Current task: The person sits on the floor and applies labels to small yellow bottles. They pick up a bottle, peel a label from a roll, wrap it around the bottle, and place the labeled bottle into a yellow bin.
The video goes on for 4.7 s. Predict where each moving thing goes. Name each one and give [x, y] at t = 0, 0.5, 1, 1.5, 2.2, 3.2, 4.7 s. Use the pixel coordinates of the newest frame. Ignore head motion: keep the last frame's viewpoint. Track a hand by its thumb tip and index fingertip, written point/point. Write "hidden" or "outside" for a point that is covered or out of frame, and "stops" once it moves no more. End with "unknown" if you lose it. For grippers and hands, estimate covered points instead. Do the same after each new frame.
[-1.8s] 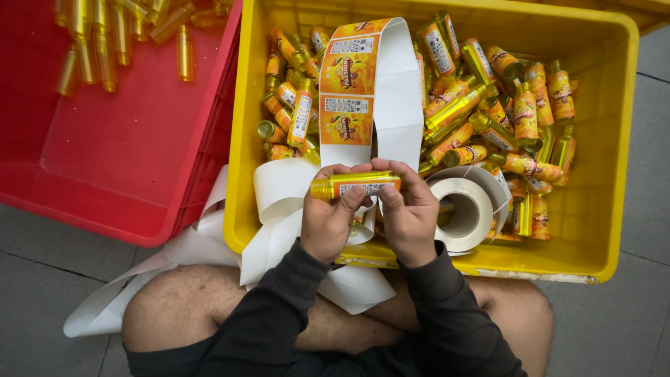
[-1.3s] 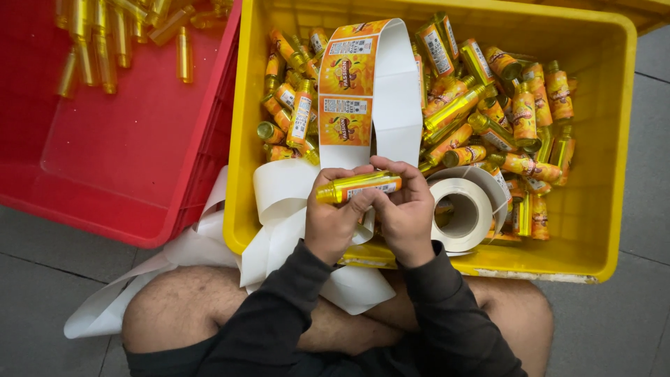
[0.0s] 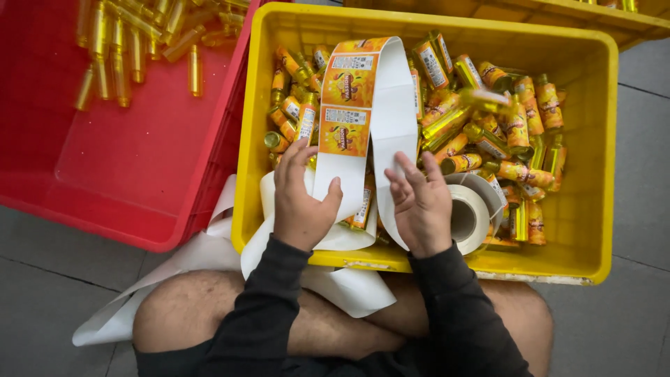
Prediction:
small yellow bottle: [486, 99] [493, 48] stops
small yellow bottle: [85, 88] [85, 88] [85, 88] [85, 88] [85, 88] [85, 88] [229, 189]
orange sticker label: [344, 132] [340, 146] [350, 145] [339, 160] [322, 214] [103, 142] [414, 176]
orange sticker label: [350, 81] [348, 97] [368, 94] [361, 96] [311, 159] [315, 101] [315, 101]
white backing strip of label roll: [351, 168] [344, 177] [341, 175] [345, 198] [337, 201] [328, 156] [328, 156]
left hand: [336, 180]/[316, 147] [340, 193]/[320, 152] [316, 201]/[306, 150] [319, 210]/[324, 192] [286, 225]/[310, 230] [85, 164]/[70, 134] [233, 219]/[219, 143]
right hand: [410, 169]/[426, 155] [387, 180]/[391, 169] [360, 180]/[378, 167] [350, 189]/[370, 177] [324, 224]/[315, 211] [110, 161]/[87, 88] [424, 188]/[418, 197]

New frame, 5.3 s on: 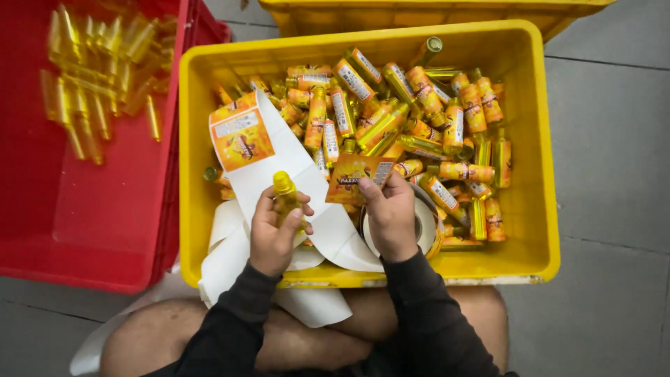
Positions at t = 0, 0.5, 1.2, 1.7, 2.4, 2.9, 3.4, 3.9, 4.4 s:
small yellow bottle: [289, 205] [286, 202] [288, 204] [292, 206] [290, 208] [289, 210] [294, 209] [288, 211] [272, 216]
orange sticker label: [359, 179] [348, 195] [332, 211] [327, 213] [324, 214] [320, 214] [320, 211] [315, 212] [300, 209]
left hand: [298, 210]/[290, 185] [276, 206]/[279, 177] [282, 206]/[299, 180] [283, 208]/[301, 183] [281, 209]/[300, 183] [280, 210]/[301, 184] [320, 240]/[312, 195] [311, 231]/[311, 194] [266, 209]/[287, 201]
right hand: [364, 180]/[363, 173] [343, 195]/[348, 186] [327, 206]/[335, 200] [324, 207]/[331, 200] [320, 208]/[328, 201] [316, 209]/[323, 203] [348, 191]/[333, 206] [344, 193]/[330, 208] [299, 236]/[304, 198]

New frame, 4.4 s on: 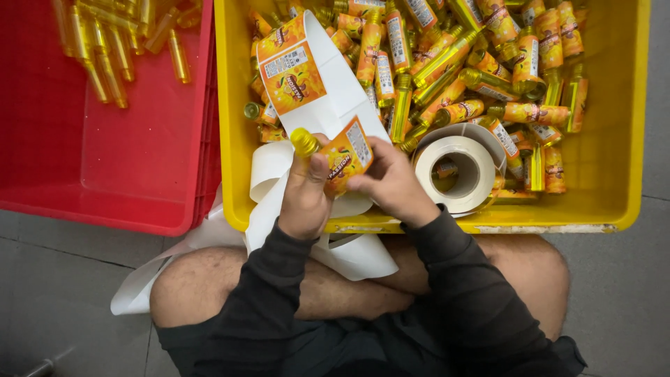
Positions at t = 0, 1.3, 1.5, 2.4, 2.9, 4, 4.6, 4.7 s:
small yellow bottle: [318, 162] [347, 155] stops
orange sticker label: [345, 156] [359, 131] stops
left hand: [313, 154]/[333, 147] [345, 163]/[336, 138] [348, 162]/[338, 142] stops
right hand: [343, 186]/[346, 147] [363, 161]/[373, 119] [359, 161]/[375, 121] [364, 157]/[378, 117] [364, 156]/[378, 116] [363, 154]/[377, 116] [366, 152]/[374, 116] [367, 150]/[375, 117]

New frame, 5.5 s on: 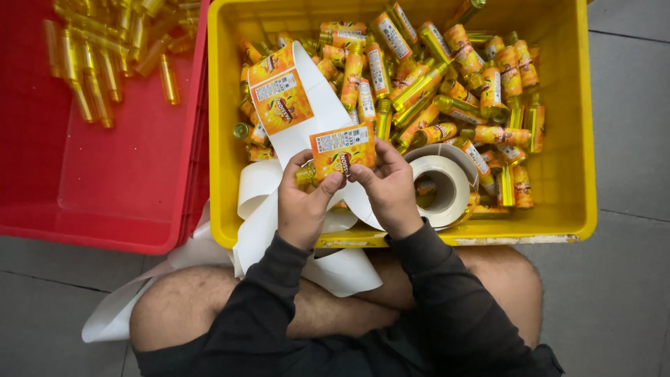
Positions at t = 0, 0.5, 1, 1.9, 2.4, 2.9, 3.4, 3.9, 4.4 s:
left hand: [337, 178]/[317, 153] [334, 174]/[325, 152] [333, 175]/[325, 156] [330, 175]/[319, 153] [332, 179]/[318, 155] [321, 173]/[319, 151] [323, 173]/[318, 152] [324, 175]/[316, 153] [329, 175]/[316, 153]

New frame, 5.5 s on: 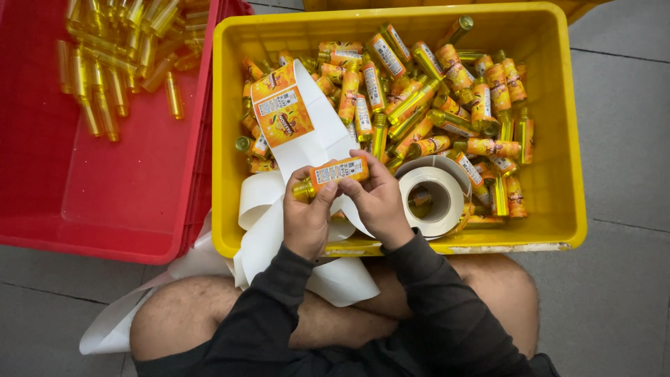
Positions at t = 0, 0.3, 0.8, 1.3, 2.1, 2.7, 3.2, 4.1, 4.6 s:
small yellow bottle: [331, 178] [332, 178] [331, 179] [332, 180] [333, 177] [333, 177] [334, 183] [378, 144] [407, 146]
orange sticker label: [339, 174] [341, 175] [340, 176] [341, 177] [342, 175] [343, 177] [344, 182] [378, 144] [404, 149]
white backing strip of label roll: [304, 151] [304, 151] [304, 151] [304, 151] [304, 151] [304, 151] [304, 151] [304, 151] [315, 172]
left hand: [334, 184]/[319, 169] [330, 184]/[318, 166] [330, 185]/[319, 168] [335, 184]/[320, 168] [332, 183]/[319, 167] [333, 183]/[322, 167] [338, 185]/[323, 174] [311, 181]/[288, 159] [308, 196]/[289, 163]
right hand: [341, 183]/[350, 151] [353, 177]/[353, 148] [347, 179]/[352, 152] [344, 181]/[353, 153] [343, 183]/[354, 151] [345, 180]/[357, 156] [341, 182]/[356, 164] [395, 155]/[403, 143] [383, 164]/[398, 142]

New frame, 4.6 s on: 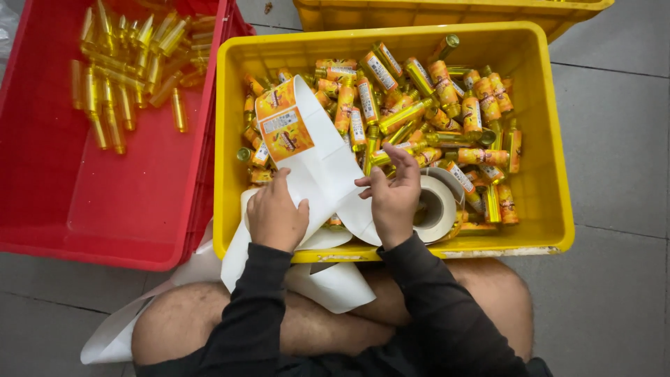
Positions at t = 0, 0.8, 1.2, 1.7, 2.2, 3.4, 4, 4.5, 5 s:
orange sticker label: [286, 133] [336, 184] [346, 182] [325, 178] [316, 193] [407, 151] [261, 190] [270, 203] [264, 199]
white backing strip of label roll: [312, 176] [340, 215] [338, 218] [324, 217] [324, 220] [328, 205] [233, 252] [251, 241] [264, 245]
left hand: [305, 203]/[287, 172] [335, 234]/[350, 224] [342, 226]/[308, 193] [321, 203]/[320, 198] [318, 221]/[323, 206] [320, 214]/[303, 181] [258, 206]/[247, 186] stops
right hand: [377, 170]/[390, 149] [364, 170]/[352, 154] [357, 178]/[359, 157] [320, 203]/[323, 183] [321, 204]/[312, 191] [431, 159]/[410, 156] [286, 218]/[305, 132] [307, 208]/[303, 168] [316, 205]/[302, 180]

